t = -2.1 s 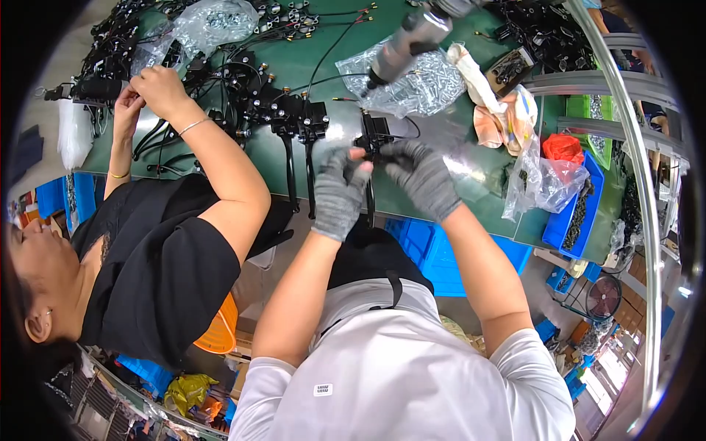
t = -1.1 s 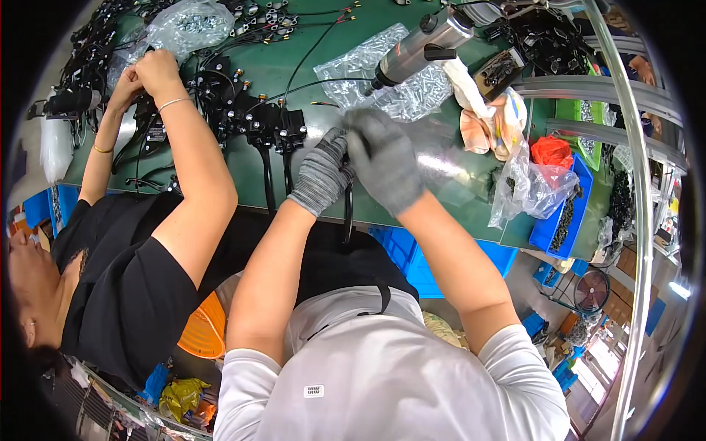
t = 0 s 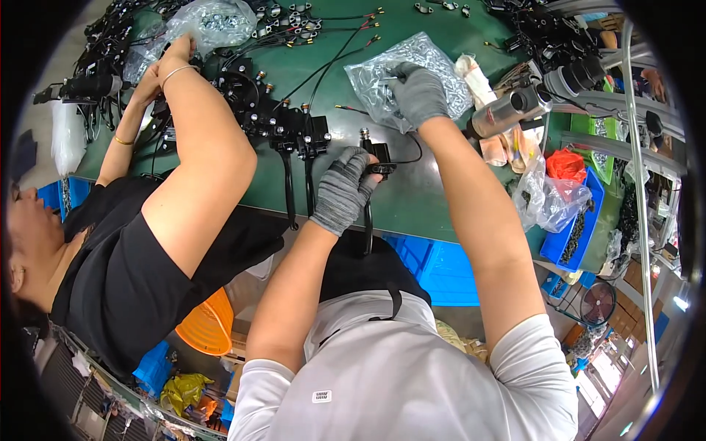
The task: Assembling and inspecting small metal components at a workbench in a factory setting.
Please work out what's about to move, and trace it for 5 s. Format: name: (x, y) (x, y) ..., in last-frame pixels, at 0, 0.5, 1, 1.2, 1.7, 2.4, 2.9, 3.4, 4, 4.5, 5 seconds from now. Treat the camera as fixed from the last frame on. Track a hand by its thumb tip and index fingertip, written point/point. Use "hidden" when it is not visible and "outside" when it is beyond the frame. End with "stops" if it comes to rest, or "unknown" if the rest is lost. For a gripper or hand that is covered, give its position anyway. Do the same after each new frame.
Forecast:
silver pneumatic screwdriver: (510, 110) (510, 110) (510, 110) (510, 110) (510, 110) (510, 110) (510, 110) (483, 147) (461, 147) (449, 162) (428, 164)
small silver bolt: hidden (417, 176) (399, 169) (394, 155) (399, 167) stops
right hand: (387, 83)/(395, 74) (421, 174)/(421, 164) (407, 173)/(404, 162) (406, 171)/(397, 159) (426, 180)/(422, 168) (385, 167)/(388, 162) (439, 120)/(460, 101) (458, 131)/(469, 108) (447, 120)/(462, 102) (447, 128)/(461, 109) (422, 120)/(438, 94)

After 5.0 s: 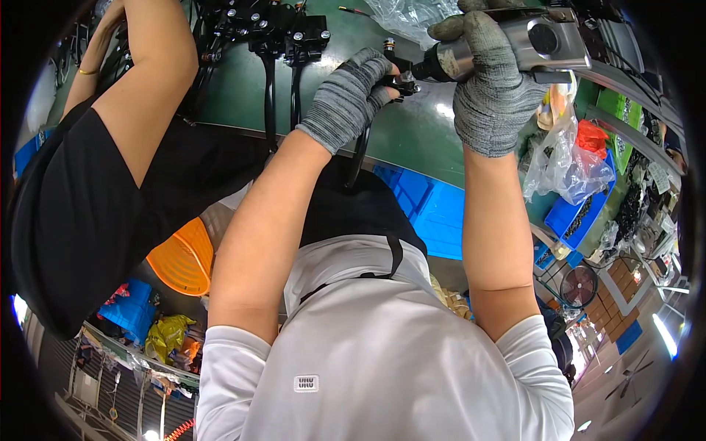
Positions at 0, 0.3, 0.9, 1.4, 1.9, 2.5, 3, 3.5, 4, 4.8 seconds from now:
black brake lever assembly with wire: (395, 80) (397, 83) (346, 63) (336, 43) stops
black brake lever assembly with wire: hidden hidden hidden hidden hidden hidden (410, 121) (387, 101) (390, 107) (402, 90)
silver pneumatic screwdriver: (507, 50) (496, 45) (570, 72) (570, 23) stops
left hand: (394, 93)/(394, 72) (397, 93)/(395, 72) (382, 116)/(387, 88) (377, 109)/(378, 83) (385, 112)/(387, 89) (379, 105)/(380, 83) (380, 128)/(392, 97) (385, 75)/(381, 78) outside (387, 129)/(393, 108)
right hand: (479, 9)/outside (465, 24)/(478, 4) (533, 67)/(533, 37) outside unknown

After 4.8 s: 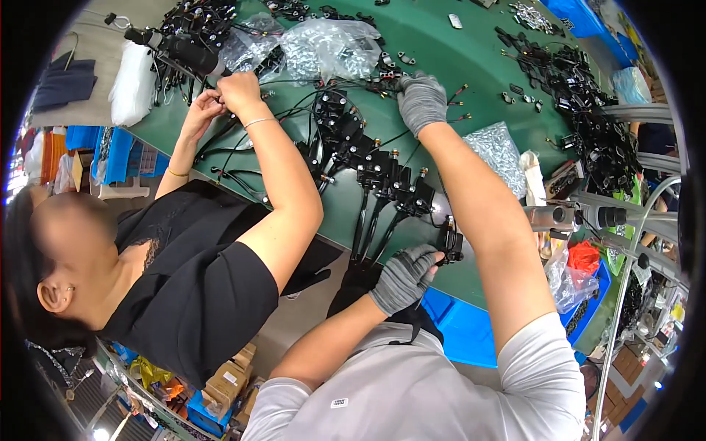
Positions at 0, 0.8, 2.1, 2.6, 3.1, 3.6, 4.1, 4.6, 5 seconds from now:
black brake lever assembly with wire: (449, 243) (444, 251) (444, 251) (444, 251) (444, 251) (446, 247) (449, 245) (448, 243) (435, 238)
small silver bolt: hidden hidden hidden hidden hidden (468, 273) (464, 250) (459, 245) hidden
small black clamp bracket: hidden (403, 91) (402, 231) (446, 277) (415, 262) (428, 246) (443, 248) (446, 248) hidden
left hand: (435, 268)/(442, 255) (411, 258)/(414, 246) (406, 243)/(407, 214) (442, 286)/(444, 261) (411, 265)/(411, 250) (438, 250)/(435, 238) (442, 255)/(448, 244) (442, 255)/(446, 241) (427, 250)/(426, 226)
right hand: (401, 95)/(402, 87) (405, 98)/(408, 90) (458, 186)/(459, 178) (467, 160)/(479, 159) (435, 199)/(439, 187) (469, 283)/(468, 274) (468, 259)/(464, 258) (461, 253)/(459, 251) (429, 250)/(442, 241)

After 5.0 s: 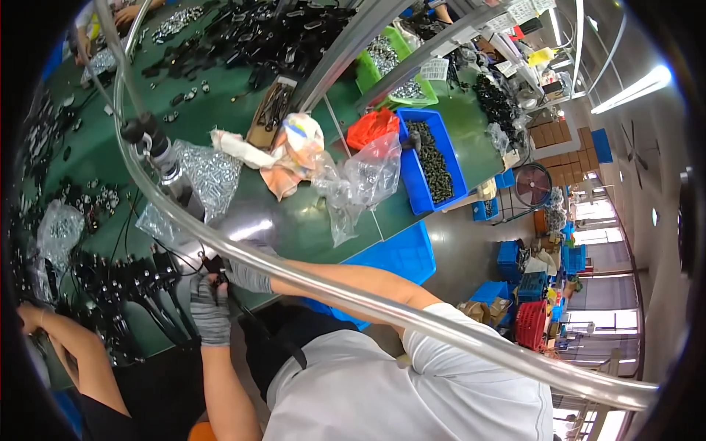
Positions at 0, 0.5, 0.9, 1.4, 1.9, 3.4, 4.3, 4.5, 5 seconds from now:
black brake lever assembly with wire: (217, 271) (217, 270) (220, 269) (227, 260) (227, 266) stops
silver pneumatic screwdriver: (176, 185) (176, 185) (176, 185) (176, 185) (176, 185) (176, 185) (212, 241) (209, 247) (201, 265)
left hand: (223, 285)/(206, 270) (223, 281)/(213, 273) (226, 279)/(217, 271) (237, 269)/(225, 258) stops
right hand: (232, 281)/(236, 263) (226, 277)/(223, 267) (229, 271)/(232, 266) (238, 252)/(238, 249) (253, 242)/(256, 234) (222, 244)/(228, 208) (201, 223)/(206, 198) (200, 226)/(206, 203) (199, 231)/(206, 210)

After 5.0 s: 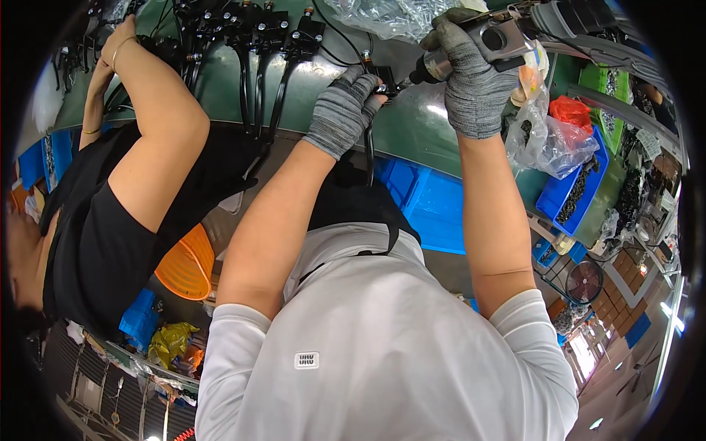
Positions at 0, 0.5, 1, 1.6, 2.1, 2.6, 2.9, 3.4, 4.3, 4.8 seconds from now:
black brake lever assembly with wire: (379, 84) (381, 84) (389, 84) (358, 91) (358, 69) (359, 64) (359, 64) (359, 64) (359, 64) (338, 46)
silver pneumatic screwdriver: (474, 51) (481, 50) (467, 33) (512, 35) (616, 104) (633, 82) stops
left hand: (383, 101)/(377, 84) (384, 101)/(379, 83) (390, 101)/(383, 81) (364, 94)/(363, 68) (351, 71)/(347, 58) (345, 137)/(336, 109) (295, 169)/(286, 152) (272, 171)/(269, 154) (265, 199)/(260, 187) (249, 249)/(245, 246)
right hand: (444, 23)/(461, 17) (448, 30)/(445, 19) (411, 34)/(418, 25) (378, 32)/(392, 11) (436, 55)/(461, 29) (460, 151)/(467, 140) (412, 149)/(417, 136) (610, 265)/(607, 262) (360, 132)/(382, 116) (310, 82)/(337, 71)

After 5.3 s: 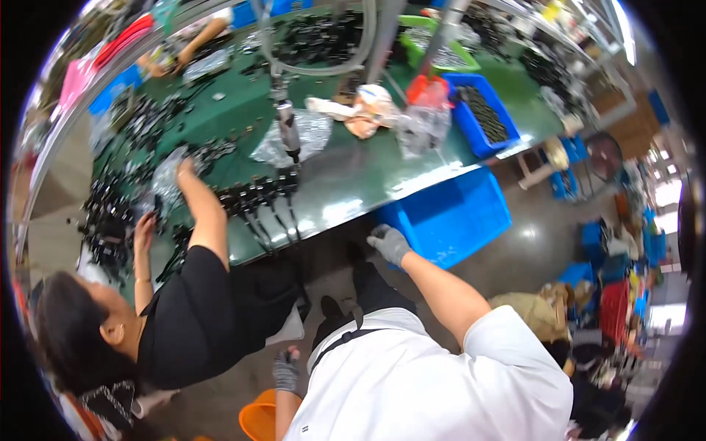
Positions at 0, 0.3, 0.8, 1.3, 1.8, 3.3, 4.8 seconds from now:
left hand: (298, 357)/(294, 355) (287, 355)/(259, 299) (547, 273)/(531, 223) (644, 170)/(638, 140) (616, 162)/(611, 148) (560, 127)/(554, 123) (559, 123)/(551, 123)
right hand: (364, 242)/(370, 239) (442, 334)/(446, 336) (441, 368)/(439, 373) (502, 327)/(502, 329) (519, 327)/(519, 328) (549, 145)/(549, 142) (566, 168)/(563, 167)

